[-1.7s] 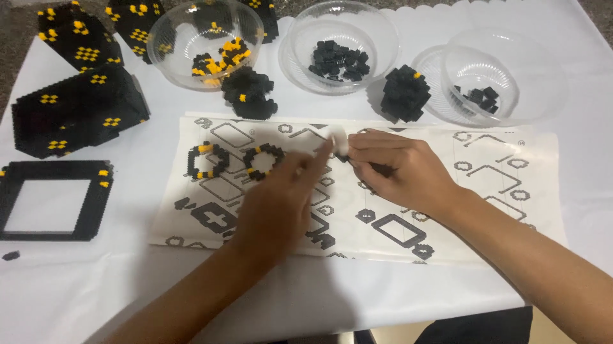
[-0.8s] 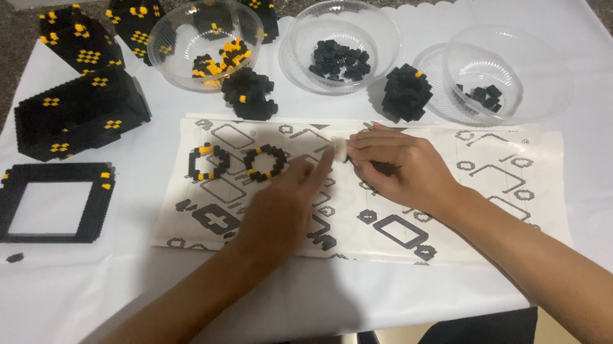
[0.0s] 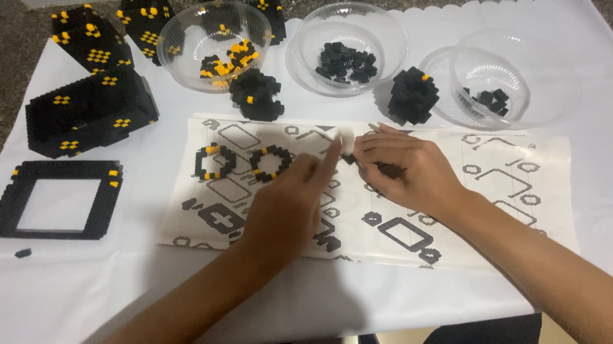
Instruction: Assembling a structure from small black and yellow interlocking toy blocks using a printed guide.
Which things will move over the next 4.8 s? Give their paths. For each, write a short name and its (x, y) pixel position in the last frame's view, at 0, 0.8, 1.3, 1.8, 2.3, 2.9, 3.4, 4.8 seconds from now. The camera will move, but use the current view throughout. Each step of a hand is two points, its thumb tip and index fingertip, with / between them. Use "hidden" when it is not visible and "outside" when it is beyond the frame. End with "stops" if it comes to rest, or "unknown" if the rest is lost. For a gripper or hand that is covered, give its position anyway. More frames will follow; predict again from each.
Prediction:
small black block assembly: (350, 159) (352, 159) (351, 161) (349, 155) (357, 157) (362, 157) (366, 148) (348, 163)
small white mallet: (345, 141) (345, 151) (329, 147) (300, 161) (256, 182) (256, 182) (332, 150) (334, 145)
left hand: (311, 184)/(334, 139) (305, 192)/(336, 143) (303, 167)/(318, 129) (338, 148)/(338, 131) (341, 157)/(318, 155) (347, 157)/(321, 153) (322, 157)/(321, 138) (333, 155)/(331, 147)
right hand: (360, 166)/(356, 162) (359, 166)/(356, 161) (356, 169)/(350, 154) (354, 174)/(357, 135) (362, 170)/(371, 128) (366, 167)/(370, 124) (377, 146)/(370, 135) (355, 174)/(349, 164)

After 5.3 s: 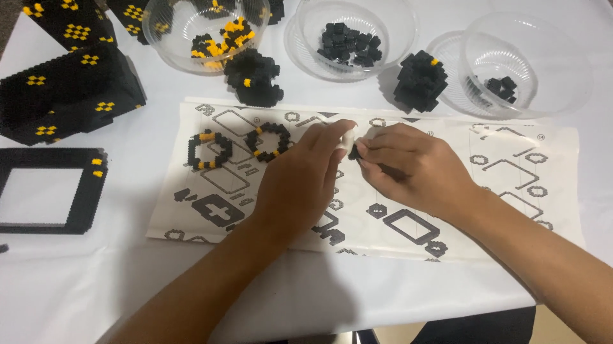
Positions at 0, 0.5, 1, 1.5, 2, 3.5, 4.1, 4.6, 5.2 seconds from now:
small black block assembly: (354, 152) (360, 155) (355, 152) (354, 152) (354, 151) (362, 148) (384, 147) (399, 163) (391, 120)
small white mallet: (348, 140) (355, 144) hidden hidden hidden hidden (267, 166) stops
left hand: (341, 150)/(349, 124) (332, 158)/(361, 124) (340, 154)/(355, 117) (349, 139)/(364, 103) (347, 135)/(362, 101) (355, 142)/(357, 117) (380, 155)/(368, 134) (381, 169)/(366, 151) (347, 137)/(348, 119)
right hand: (360, 165)/(361, 157) (364, 160)/(366, 162) (363, 162)/(365, 158) (364, 159)/(365, 160) (364, 160)/(366, 158) (362, 159)/(365, 114) (388, 155)/(386, 123) (401, 169)/(392, 151) (387, 137)/(382, 114)

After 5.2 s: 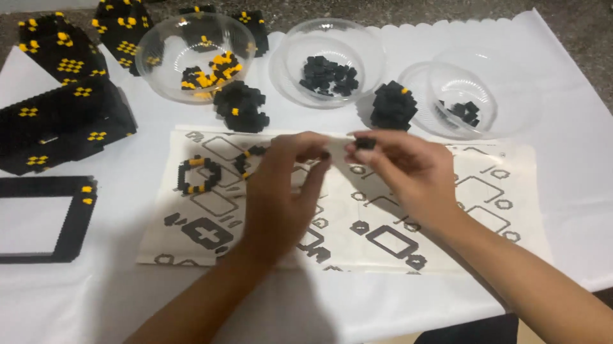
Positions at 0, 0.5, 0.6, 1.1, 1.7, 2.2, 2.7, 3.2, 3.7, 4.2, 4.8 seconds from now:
small black block assembly: (365, 143) (366, 145) (362, 146) (349, 161) (348, 156) (355, 155) (348, 155) (357, 162) (355, 164) (355, 164) (353, 159)
thin black block: (325, 155) (332, 173) (335, 174) (339, 188) stops
left hand: (325, 159)/(325, 144) (339, 178)/(335, 161) (340, 179)/(338, 161) (337, 164)/(330, 150) (344, 162)/(336, 146) (352, 164)/(353, 141) (342, 157)/(346, 145) (353, 172)/(342, 151) (351, 169)/(346, 154) (348, 175)/(344, 153) (340, 159)/(342, 143)
right hand: (362, 158)/(357, 137) (359, 159)/(363, 135) (362, 156)/(361, 137) (354, 170)/(347, 151) (353, 166)/(347, 146) (364, 163)/(359, 147) (353, 173)/(346, 152) (367, 166)/(366, 152) (360, 172)/(363, 148) (355, 181)/(357, 148) (355, 174)/(354, 142)

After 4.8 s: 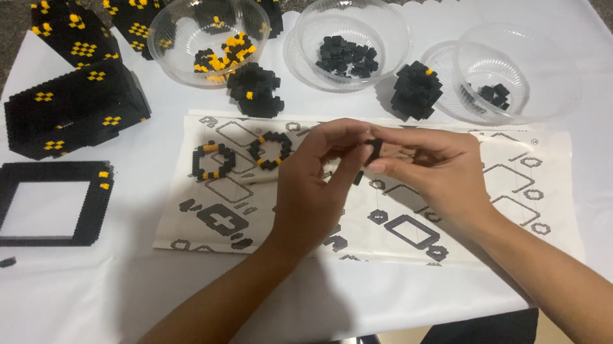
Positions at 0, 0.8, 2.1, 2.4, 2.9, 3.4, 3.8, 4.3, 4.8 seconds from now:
small black block assembly: (374, 148) (361, 151) (363, 153) (361, 148) (357, 154) (359, 144) (359, 154) (368, 147) (372, 128)
left hand: (361, 149)/(363, 132) (359, 160)/(335, 133) (369, 169)/(349, 139) (360, 156)/(336, 141) (355, 161)/(331, 137) (360, 155)/(354, 124) (369, 167)/(362, 141) (370, 154)/(373, 134) (327, 131)/(336, 123)
right hand: (375, 165)/(375, 130) (376, 158)/(367, 143) (371, 168)/(368, 158) (371, 165)/(365, 146) (364, 171)/(357, 151) (376, 158)/(365, 132) (379, 161)/(362, 147) (376, 151)/(361, 133) (379, 138)/(369, 128)

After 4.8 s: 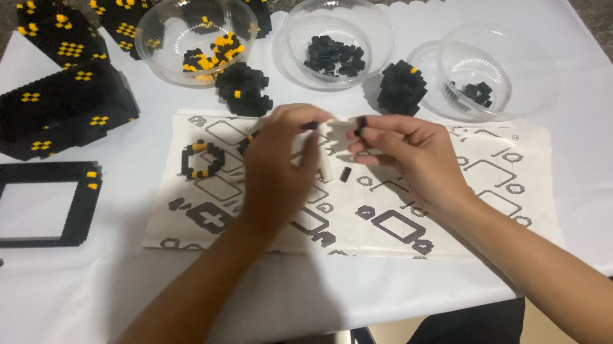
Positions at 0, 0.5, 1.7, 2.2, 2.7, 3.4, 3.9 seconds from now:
small black block assembly: (361, 124) (369, 119) (364, 131) (410, 88) (401, 91) (389, 98) (373, 121)
thin black block: (346, 174) (346, 174) (346, 174) (351, 159) (349, 153) (340, 145) (340, 145)
thin black block: (311, 125) (341, 151) hidden hidden hidden (337, 136) (329, 122)
left hand: (317, 127)/(325, 119) (338, 153)/(349, 144) (356, 141)/(349, 128) (347, 164)/(354, 157) (334, 153)/(353, 152) (335, 138)/(340, 121) (327, 125)/(331, 115)
right hand: (367, 134)/(358, 125) (370, 129)/(367, 117) (377, 138)/(369, 115) (417, 93)/(401, 83) (408, 95)/(391, 88) (399, 106)/(390, 100) (382, 126)/(372, 106)

